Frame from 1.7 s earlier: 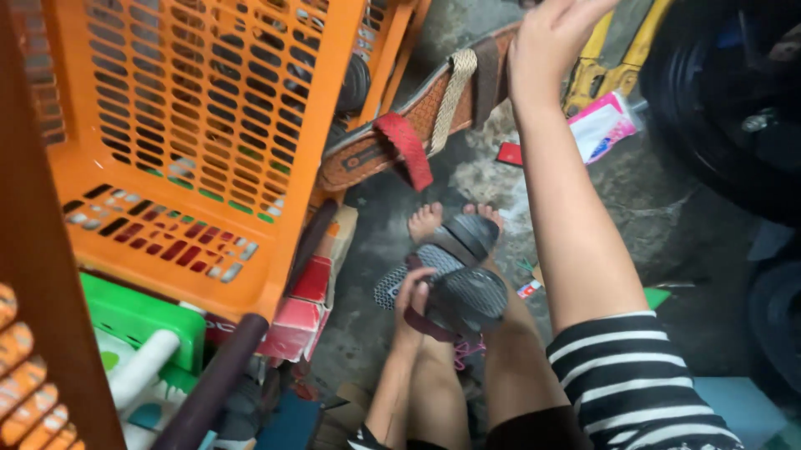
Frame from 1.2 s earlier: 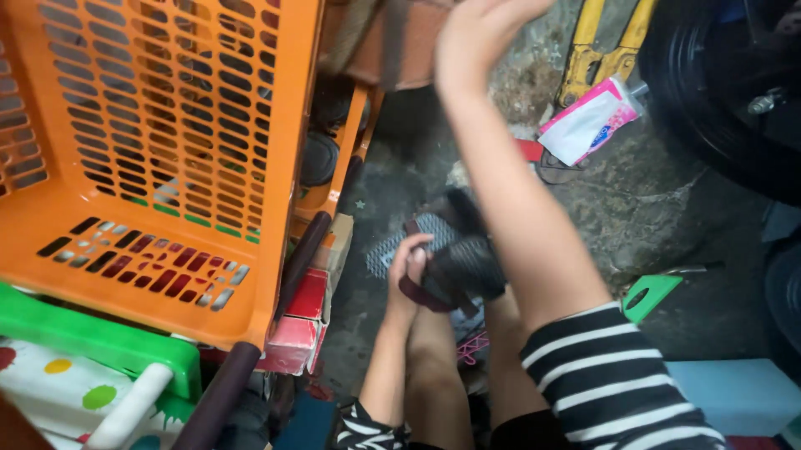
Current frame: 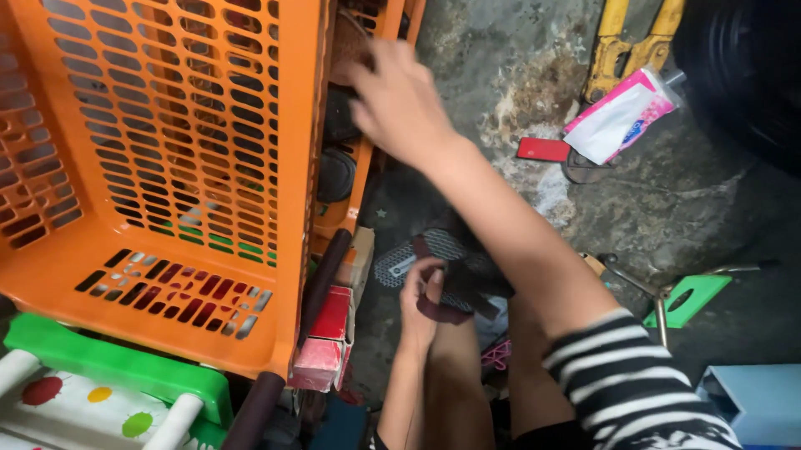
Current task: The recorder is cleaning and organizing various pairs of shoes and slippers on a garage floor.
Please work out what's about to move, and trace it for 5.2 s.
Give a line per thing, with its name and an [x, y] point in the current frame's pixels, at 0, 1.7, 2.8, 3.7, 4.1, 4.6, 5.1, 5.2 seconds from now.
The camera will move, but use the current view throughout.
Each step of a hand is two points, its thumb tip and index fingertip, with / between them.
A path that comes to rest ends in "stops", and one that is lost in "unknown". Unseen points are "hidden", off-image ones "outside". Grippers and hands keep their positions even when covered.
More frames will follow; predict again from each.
pair of black-and-white patterned sandals: [441, 275] [421, 218] [516, 130] [357, 26] [354, 23] [332, 20] stops
left hand: [440, 273]/[444, 266] [379, 216]/[389, 219] outside/[353, 19] [322, 64]/[339, 52] [344, 49]/[319, 44] [580, 254]/[578, 209] [609, 406]/[648, 367] [586, 403]/[613, 365]
right hand: [367, 103]/[362, 64] [428, 80]/[425, 49] [600, 143]/[593, 129] [354, 33]/[377, 7] [372, 88]/[359, 44] [540, 212]/[566, 192] [670, 367]/[612, 316] [669, 421]/[609, 364]

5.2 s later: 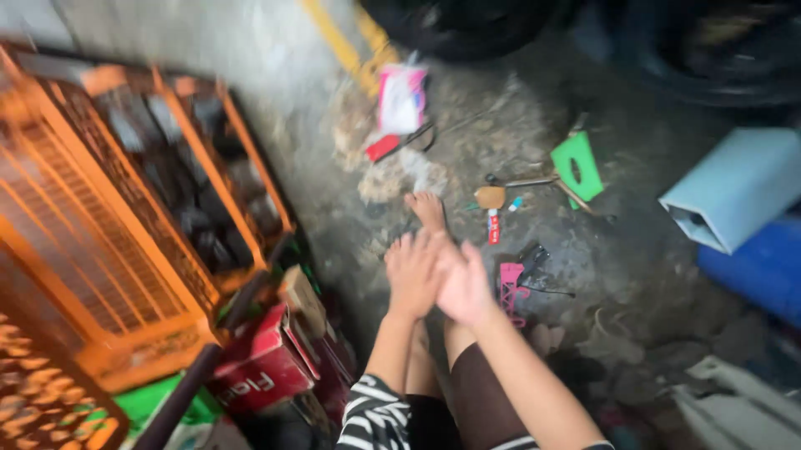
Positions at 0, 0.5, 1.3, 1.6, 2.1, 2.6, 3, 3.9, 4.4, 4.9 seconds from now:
beige pointed mule: hidden [544, 335] [544, 335] [544, 335] [544, 335] [544, 335] [544, 335] [542, 343] [538, 338] [559, 371]
beige pointed mule: hidden [534, 346] [534, 346] [534, 346] [534, 346] [534, 346] [534, 346] [536, 348] [531, 350] [549, 389]
left hand: [442, 270]/[437, 235] [514, 336]/[528, 323] [623, 392]/[609, 378] outside/[657, 446] [643, 439]/[631, 435] [590, 416]/[580, 406] [547, 363]/[550, 354] [546, 323]/[552, 321] [541, 344]/[546, 340] [561, 381]/[575, 369]
right hand: [469, 239]/[425, 235] [523, 372]/[537, 335] outside outside outside [503, 441]/[500, 440] [508, 392]/[517, 390] [532, 347]/[545, 350] [528, 342]/[537, 337] [537, 370]/[540, 365]

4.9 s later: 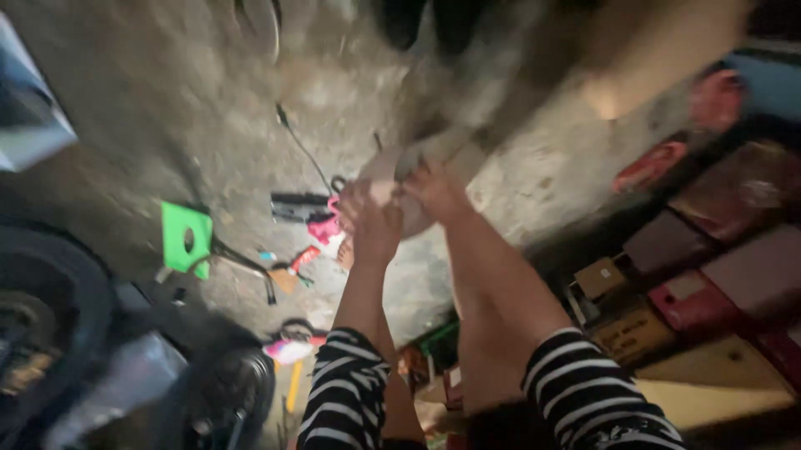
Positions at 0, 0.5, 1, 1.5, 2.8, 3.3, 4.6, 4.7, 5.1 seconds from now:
beige pointed mule: [394, 169] [526, 267] [545, 370] [508, 410] [545, 390] stops
beige pointed mule: [425, 200] [562, 316] [476, 369] [488, 432] [523, 404] stops
pair of black lace-up shoes: [428, 22] [428, 22] [428, 22] [428, 22] [428, 22] [428, 22] outside [435, 10] [444, 12]
left hand: [397, 206]/[366, 179] [504, 335]/[482, 279] [528, 419]/[530, 355] [484, 424]/[481, 396] [484, 392]/[487, 378] [470, 339]/[481, 342] [424, 73]/[420, 61] [418, 94]/[417, 86] [437, 164]/[423, 146]
right hand: [416, 193]/[407, 185] [541, 342]/[548, 323] [483, 378]/[501, 371] [490, 443]/[487, 425] [486, 390]/[482, 371] [496, 404]/[505, 366] [440, 84]/[419, 31] [442, 88]/[430, 46] [457, 116]/[463, 77]

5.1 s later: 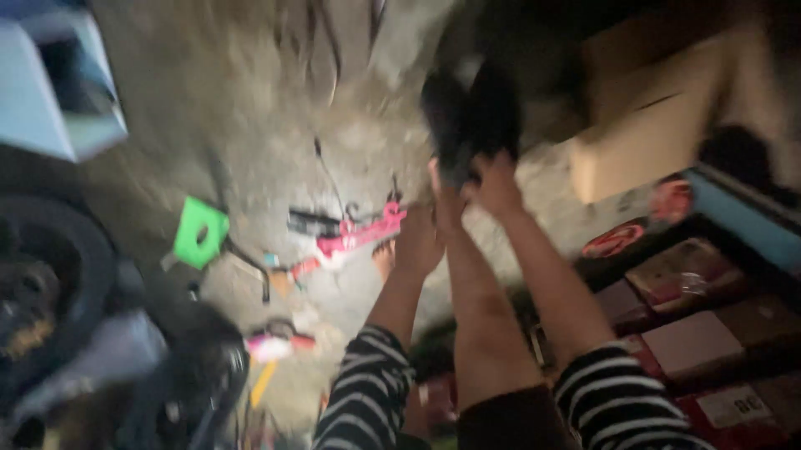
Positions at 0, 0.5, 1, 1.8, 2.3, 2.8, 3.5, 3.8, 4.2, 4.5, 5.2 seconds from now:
pair of black lace-up shoes: [472, 119] outside outside outside outside outside outside stops
left hand: [445, 230]/[437, 214] [500, 436]/[551, 434] outside outside outside outside outside outside outside outside outside
right hand: [466, 191]/[476, 162] outside outside outside outside outside outside outside outside outside outside

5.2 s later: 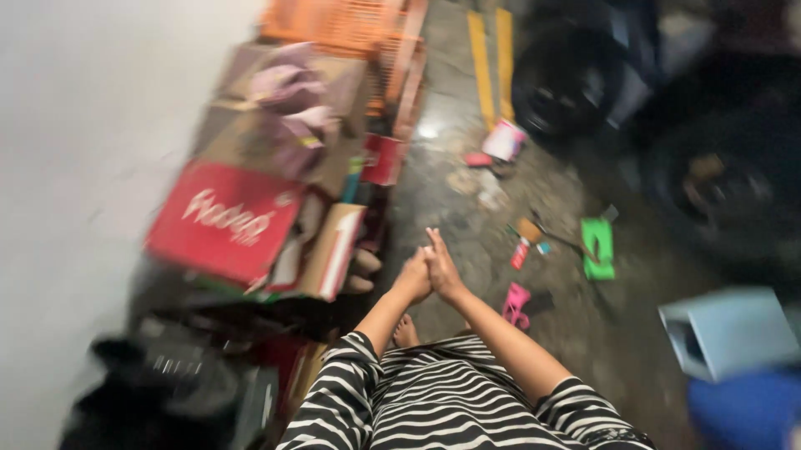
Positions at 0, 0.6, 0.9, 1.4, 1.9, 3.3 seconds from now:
gray-brown flip-flop: hidden [572, 425] [572, 425] [572, 425] [572, 425] [587, 440]
left hand: [440, 273]/[438, 249] [529, 303]/[529, 298] [581, 308]/[582, 309] [632, 366]/[624, 362] [598, 374]/[591, 369] [605, 407]/[601, 403]
right hand: [426, 250]/[430, 228] [535, 335]/[564, 340] [571, 339]/[601, 350] [597, 403]/[607, 424] [567, 424]/[557, 433] [577, 434]/[569, 435]

